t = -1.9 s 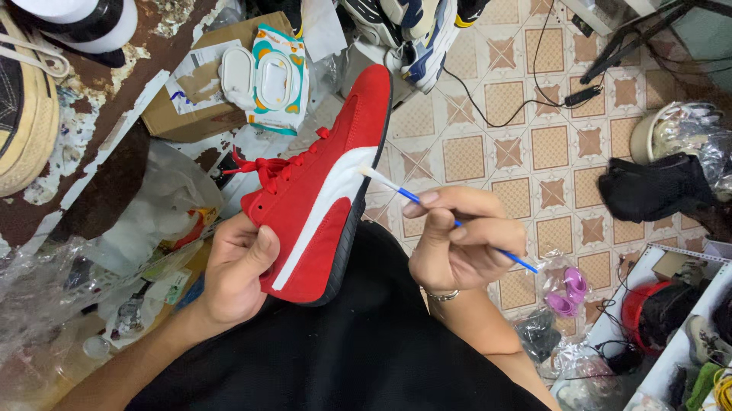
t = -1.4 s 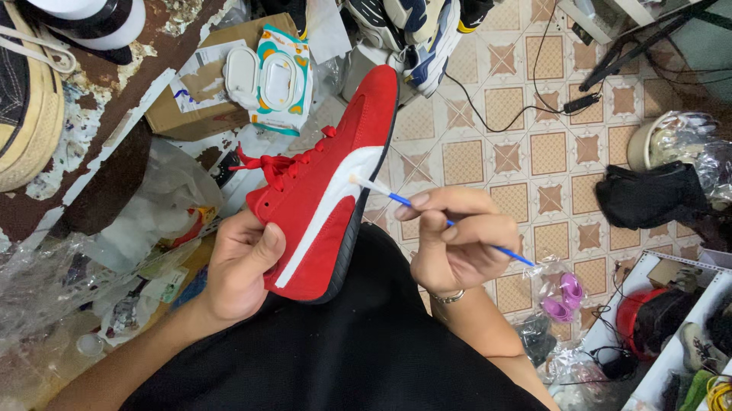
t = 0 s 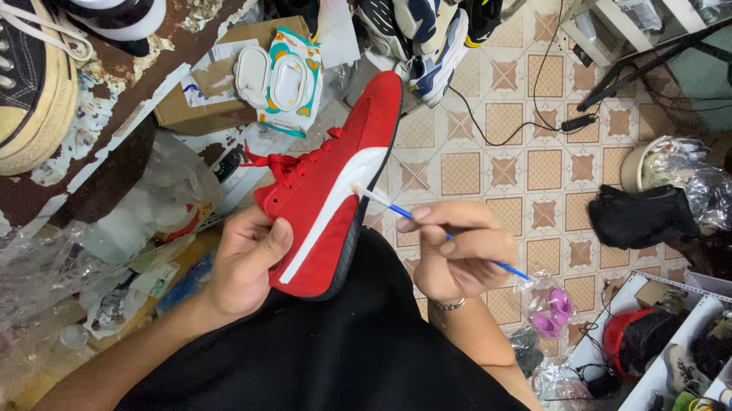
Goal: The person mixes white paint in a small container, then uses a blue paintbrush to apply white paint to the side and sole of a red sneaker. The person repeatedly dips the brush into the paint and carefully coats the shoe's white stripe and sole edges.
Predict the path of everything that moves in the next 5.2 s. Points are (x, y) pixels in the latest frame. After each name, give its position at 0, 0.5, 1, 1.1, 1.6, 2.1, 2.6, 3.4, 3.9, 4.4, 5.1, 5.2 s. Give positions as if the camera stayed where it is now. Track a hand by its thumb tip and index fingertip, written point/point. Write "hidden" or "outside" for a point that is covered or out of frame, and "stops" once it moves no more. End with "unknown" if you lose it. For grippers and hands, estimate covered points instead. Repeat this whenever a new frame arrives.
red sneaker with white stripe: (334, 193) (324, 189) (310, 186) (311, 185) (316, 187) (292, 194) (234, 206) (217, 200) (271, 197) (297, 196) (309, 195) (310, 195)
blue paintbrush: (441, 232) (441, 214) (425, 205) (409, 217) (419, 209) (409, 146) outside outside (371, 185) (400, 206) (405, 229) (413, 216)
left hand: (283, 225)/(306, 217) (277, 224)/(301, 218) (268, 224)/(294, 213) (273, 225)/(296, 214) (282, 230)/(301, 218) (253, 222)/(277, 216) (187, 238)/(220, 232) (173, 228)/(204, 230) (231, 226)/(257, 226) (255, 227)/(284, 221) (272, 229)/(300, 221) (273, 229)/(301, 221)
right hand: (427, 226)/(451, 241) (432, 204)/(454, 220) (411, 193)/(436, 210) (394, 214)/(421, 224) (406, 200)/(431, 213) (401, 140)/(432, 151) outside outside (368, 176)/(398, 180) (392, 196)/(424, 202) (397, 222)/(429, 227) (399, 210)/(430, 219)

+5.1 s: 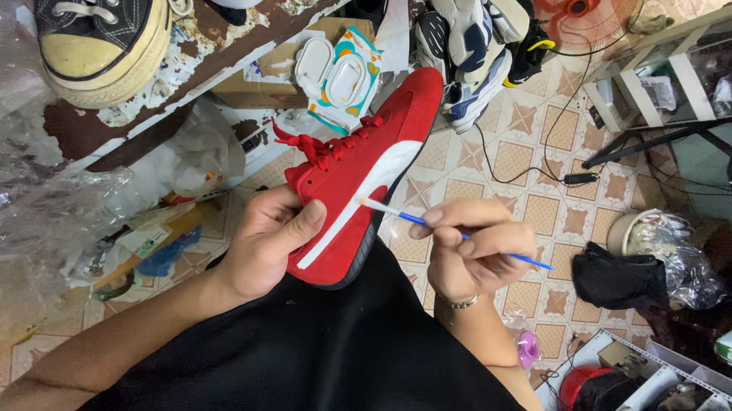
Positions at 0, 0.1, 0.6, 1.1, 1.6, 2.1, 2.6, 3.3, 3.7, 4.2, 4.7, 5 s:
blue paintbrush: (454, 233) (463, 222) (467, 228) (467, 227) (457, 243) (461, 232) (446, 255) (449, 247) (474, 221) (477, 226) (485, 218) (477, 220)
right hand: (449, 225)/(476, 235) (452, 214)/(478, 228) (456, 214)/(483, 232) (452, 218)/(479, 236) (449, 228)/(478, 243) (441, 224)/(467, 239) (435, 243)/(459, 260) (439, 234)/(465, 253) (462, 211)/(486, 230) (472, 213)/(497, 233) (479, 209)/(502, 229) (468, 209)/(493, 228)

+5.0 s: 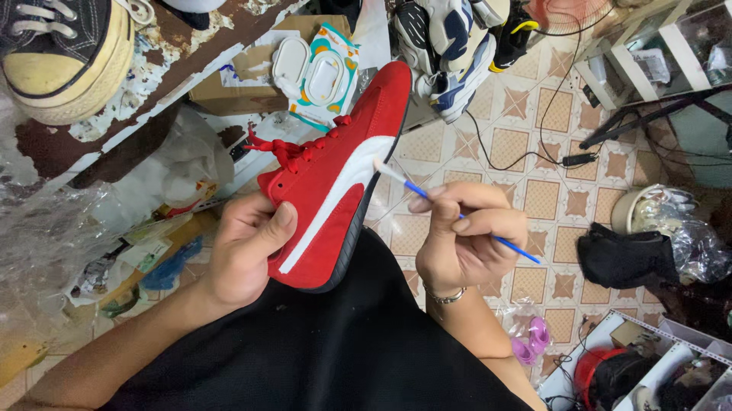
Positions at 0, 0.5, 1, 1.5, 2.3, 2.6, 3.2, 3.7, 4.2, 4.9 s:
red sneaker with white stripe: (335, 184) (313, 196) (262, 200) (255, 195) (276, 179) (310, 163) (342, 161) (346, 164) stops
blue paintbrush: (456, 212) (452, 159) outside outside (383, 146) (403, 215) (429, 223) (422, 237) (435, 233) (411, 266)
left hand: (288, 211)/(310, 211) (264, 199)/(287, 206) (223, 202)/(245, 201) (212, 196)/(237, 194) (239, 166)/(265, 172) (285, 154)/(306, 168) (317, 155)/(330, 178) (321, 156)/(336, 177) (325, 160)/(344, 175) (325, 162)/(346, 175)
right hand: (447, 202)/(473, 220) (451, 155)/(476, 165) outside outside (383, 130)/(409, 129) (395, 208)/(423, 206) (412, 215)/(442, 218) (405, 223)/(435, 227) (413, 222)/(441, 227) (392, 253)/(419, 259)

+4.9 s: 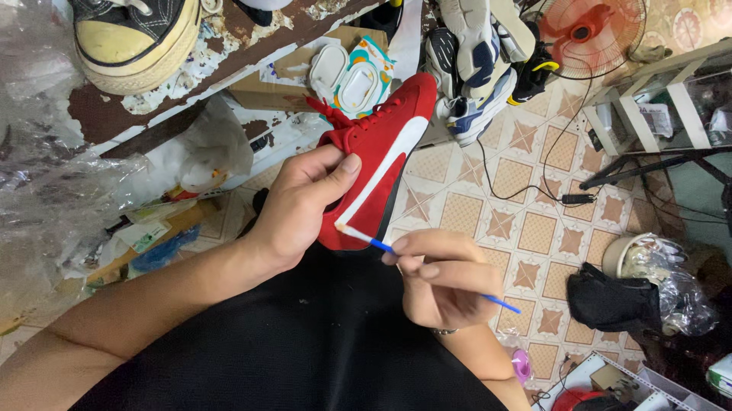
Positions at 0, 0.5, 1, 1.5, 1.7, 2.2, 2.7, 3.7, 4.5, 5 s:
red sneaker with white stripe: (373, 167) (373, 175) (372, 181) (330, 184) (305, 183) (285, 182) (292, 167) (394, 176) stops
blue paintbrush: (429, 267) (457, 236) (465, 237) (482, 168) (443, 24) outside outside (484, 243) (507, 247) (511, 252)
left hand: (353, 159)/(371, 175) (349, 167)/(358, 190) (346, 173)/(357, 193) (296, 170)/(317, 178) (268, 170)/(293, 174) (241, 171)/(266, 175) (250, 150)/(277, 153) (355, 163)/(380, 174) (356, 175)/(385, 178) (351, 178)/(382, 176)
right hand: (410, 253)/(438, 261) (442, 222)/(467, 230) (446, 225)/(473, 230) (474, 151)/(502, 162) (425, 15)/(450, 19) outside outside (466, 226)/(500, 238) (489, 226)/(522, 243) (497, 234)/(529, 248)

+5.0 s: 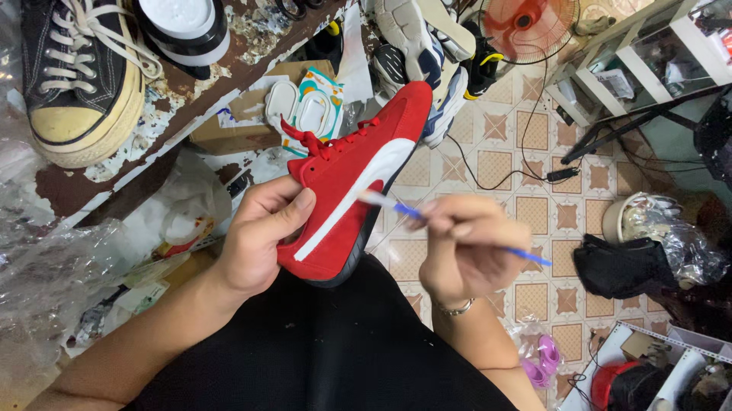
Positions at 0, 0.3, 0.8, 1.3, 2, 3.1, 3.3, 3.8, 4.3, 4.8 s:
red sneaker with white stripe: (350, 188) (348, 188) (344, 185) (344, 185) (341, 183) (328, 144) (352, 148) (364, 173) (323, 176) (294, 202)
blue paintbrush: (455, 229) (483, 196) (478, 189) (461, 204) (472, 192) (485, 194) (439, 174) (421, 177) (391, 178) (461, 97)
left hand: (307, 195)/(337, 187) (299, 195)/(332, 183) (289, 191)/(321, 180) (289, 195)/(318, 189) (293, 204)/(318, 200) (315, 226)/(317, 217) (338, 243)/(337, 222) (339, 254)/(328, 238) (290, 200)/(309, 173) (271, 232)/(264, 184)
right hand: (440, 216)/(469, 222) (471, 185)/(495, 195) (471, 178)/(496, 187) (449, 194)/(474, 203) (462, 180)/(487, 192) (477, 179)/(478, 154) (445, 164)/(431, 131) (387, 153)/(403, 131) (340, 192)/(363, 164) (529, 87)/(464, 57)

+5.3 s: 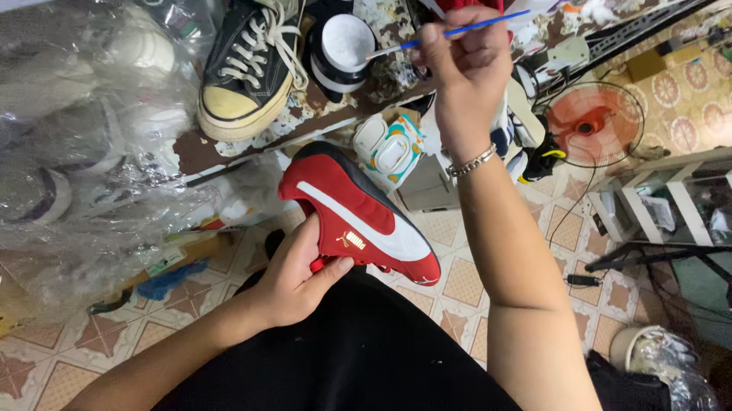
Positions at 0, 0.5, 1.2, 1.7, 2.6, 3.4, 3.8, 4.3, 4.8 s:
red sneaker with white stripe: (357, 219) (351, 228) (340, 198) (320, 202) (493, 193) (502, 193) (497, 193) (504, 198) (497, 197)
blue paintbrush: (447, 33) (405, 16) (390, 10) (475, 60) (555, 315) stops
left hand: (350, 259)/(352, 210) (332, 274)/(322, 205) (306, 221)/(332, 201) (306, 200)/(345, 186) (466, 186)/(533, 220) (472, 184)/(533, 232) (470, 193)/(539, 231) (470, 196)/(512, 253) (471, 207)/(514, 246)
right hand: (428, 32)/(452, 21) (382, 14)/(397, 10) (372, 8)/(385, 3) (466, 53)/(479, 54) (546, 304)/(571, 322) (543, 295)/(574, 321) (550, 298)/(579, 318) stops

